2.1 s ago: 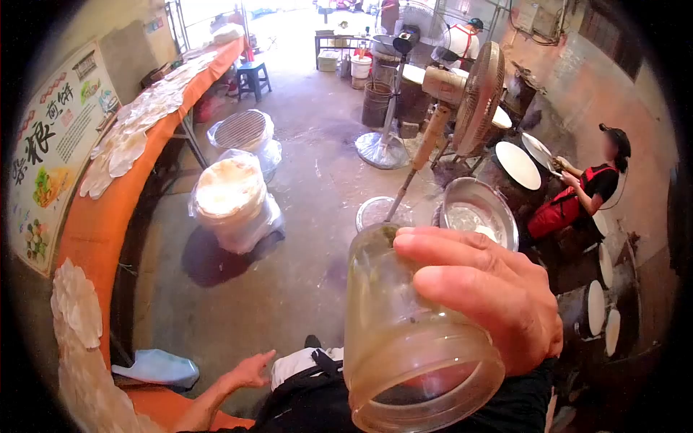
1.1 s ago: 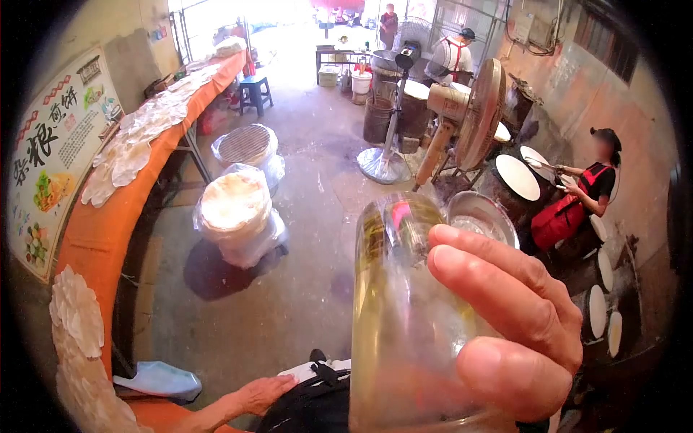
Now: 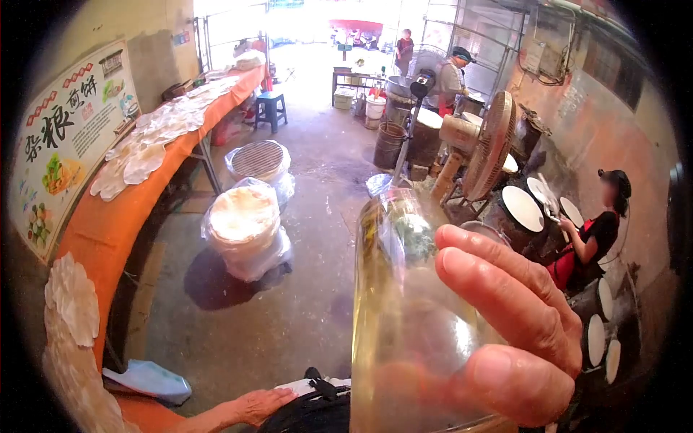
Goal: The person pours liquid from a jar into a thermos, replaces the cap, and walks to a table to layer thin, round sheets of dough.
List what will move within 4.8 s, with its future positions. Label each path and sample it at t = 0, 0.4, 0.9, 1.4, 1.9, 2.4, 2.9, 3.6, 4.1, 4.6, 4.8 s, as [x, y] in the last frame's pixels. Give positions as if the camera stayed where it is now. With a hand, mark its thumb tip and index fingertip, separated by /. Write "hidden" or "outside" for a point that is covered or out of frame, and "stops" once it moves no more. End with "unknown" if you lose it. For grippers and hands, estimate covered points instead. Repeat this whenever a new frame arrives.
clear glass tea jar: [414, 314] [394, 313] [399, 287] [407, 293] [402, 299] [412, 296] [440, 299] [436, 292] [414, 306] [426, 302] [427, 303]
right hand: [381, 368]/[429, 316] [400, 362]/[433, 298] [387, 316]/[398, 231] [408, 318]/[412, 243] [419, 346]/[424, 285] [395, 347]/[449, 303] [453, 311]/[486, 332] [453, 314]/[483, 320] [416, 345]/[426, 260] [408, 328]/[429, 259] [411, 320]/[429, 258]

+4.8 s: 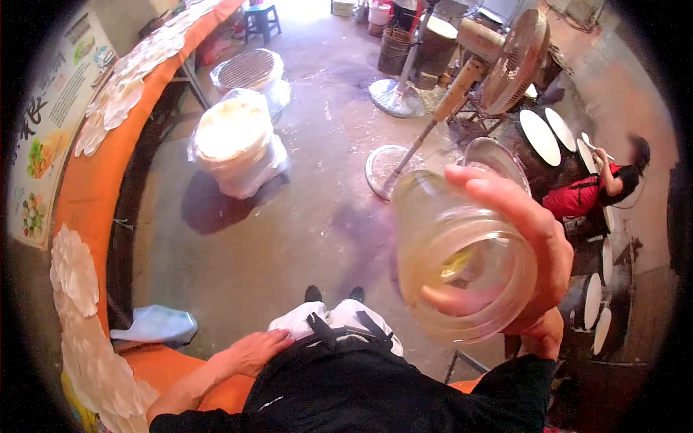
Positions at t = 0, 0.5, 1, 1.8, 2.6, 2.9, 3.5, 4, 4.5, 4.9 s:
clear glass tea jar: [460, 258] [461, 261] [469, 272] [423, 324] [530, 379] outside hidden hidden hidden [562, 419]
right hand: [428, 276]/[474, 183] [424, 281]/[476, 183] [431, 315]/[489, 187] [421, 300]/[451, 247] [485, 412]/[615, 387] unknown

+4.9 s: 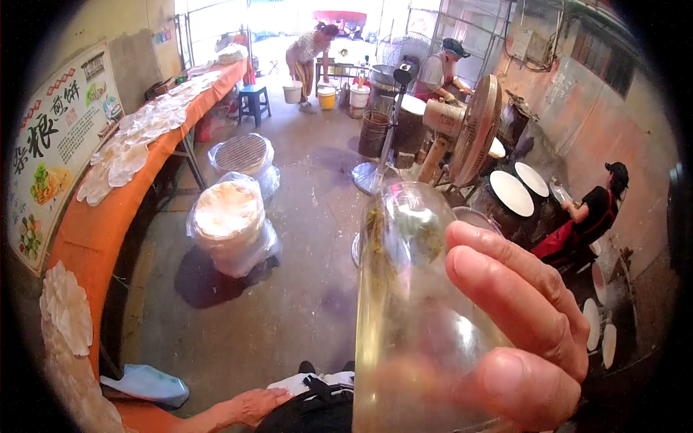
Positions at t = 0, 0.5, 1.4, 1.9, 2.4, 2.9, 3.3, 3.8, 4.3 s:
clear glass tea jar: [418, 310] [401, 321] [408, 308] [405, 309] [408, 304] [407, 302] [411, 297] [413, 284] [417, 277]
right hand: [406, 389]/[435, 325] [407, 351]/[412, 282] [410, 355]/[419, 268] [402, 373]/[413, 268] [403, 348]/[420, 263] [406, 322]/[419, 264] [410, 326]/[428, 270] [419, 329]/[436, 264] [421, 329]/[452, 270]

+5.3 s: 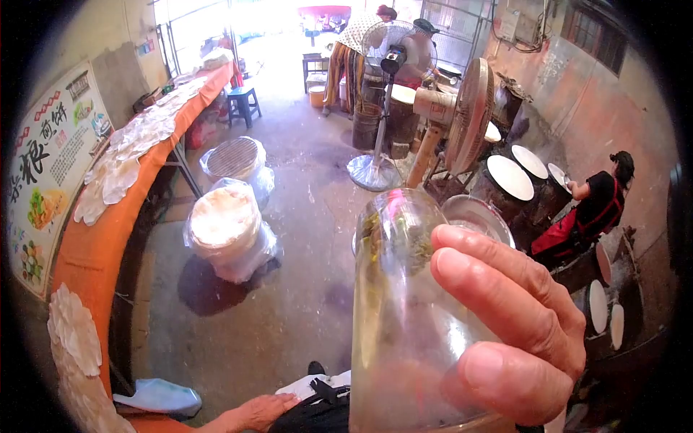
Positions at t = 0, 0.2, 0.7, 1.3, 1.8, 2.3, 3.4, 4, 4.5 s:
clear glass tea jar: [415, 314] [421, 312] [441, 313] [454, 317] [458, 321] [454, 330] [290, 357] [195, 328] [158, 277]
left hand: [280, 423]/[294, 401] [281, 423]/[294, 401] [283, 420]/[296, 396] [281, 418]/[296, 394] [282, 415]/[297, 389] [279, 419]/[296, 392] [286, 384]/[266, 344] [209, 334]/[197, 309] [175, 284]/[166, 264]
right hand: [430, 345]/[460, 336] [437, 312]/[463, 342] [440, 388]/[464, 365] [468, 381]/[479, 376] [465, 396]/[484, 398] [453, 396]/[498, 374] [296, 367]/[280, 330] [177, 334]/[178, 285] [231, 312]/[238, 311]

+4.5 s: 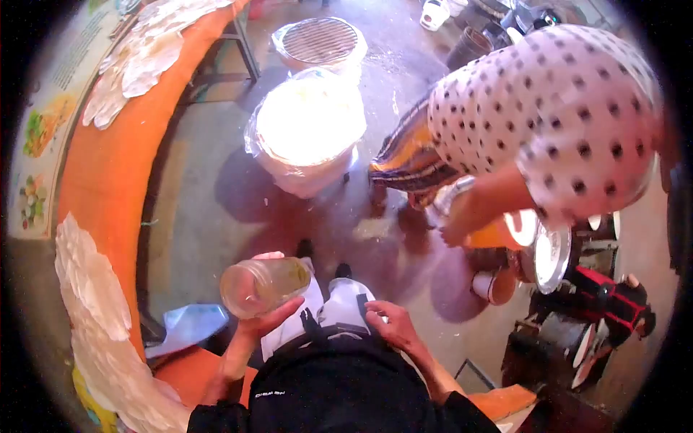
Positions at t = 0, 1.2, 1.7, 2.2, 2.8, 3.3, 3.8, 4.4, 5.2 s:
clear glass tea jar: [265, 285] [424, 32] outside outside outside outside outside outside outside
left hand: [301, 297]/[278, 259] [433, 44]/[427, 21] outside outside outside outside outside outside outside
right hand: [368, 314]/[368, 304] [466, 87]/[465, 90] [470, 96]/[468, 105] [446, 59]/[442, 63] outside outside outside outside outside

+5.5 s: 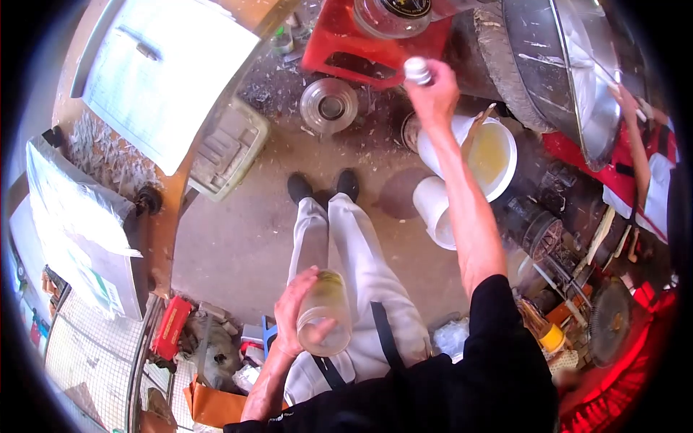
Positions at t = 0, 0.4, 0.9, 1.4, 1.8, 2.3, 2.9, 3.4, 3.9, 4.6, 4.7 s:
clear glass tea jar: [323, 313] [331, 303] [323, 273] [303, 268] [289, 231] [326, 207] [327, 223] stops
steel thermos flask: [328, 106] [328, 106] [330, 107] [317, 117] [358, 177] [395, 257] [380, 296] [364, 299] [361, 305] [359, 296] [358, 296]
left hand: [336, 316]/[316, 277] [343, 306]/[322, 268] [333, 281]/[314, 244] [318, 269]/[295, 238] [302, 238]/[278, 208] [318, 222]/[301, 185] [312, 237]/[298, 205] [305, 234]/[292, 205] stops
right hand: [408, 80]/[423, 67] [411, 70]/[443, 55] [350, 125]/[354, 113] [331, 146]/[333, 140] [382, 207]/[391, 214] [438, 277]/[462, 279] [433, 297]/[466, 305] [420, 298]/[456, 306] [418, 302]/[454, 313] stops

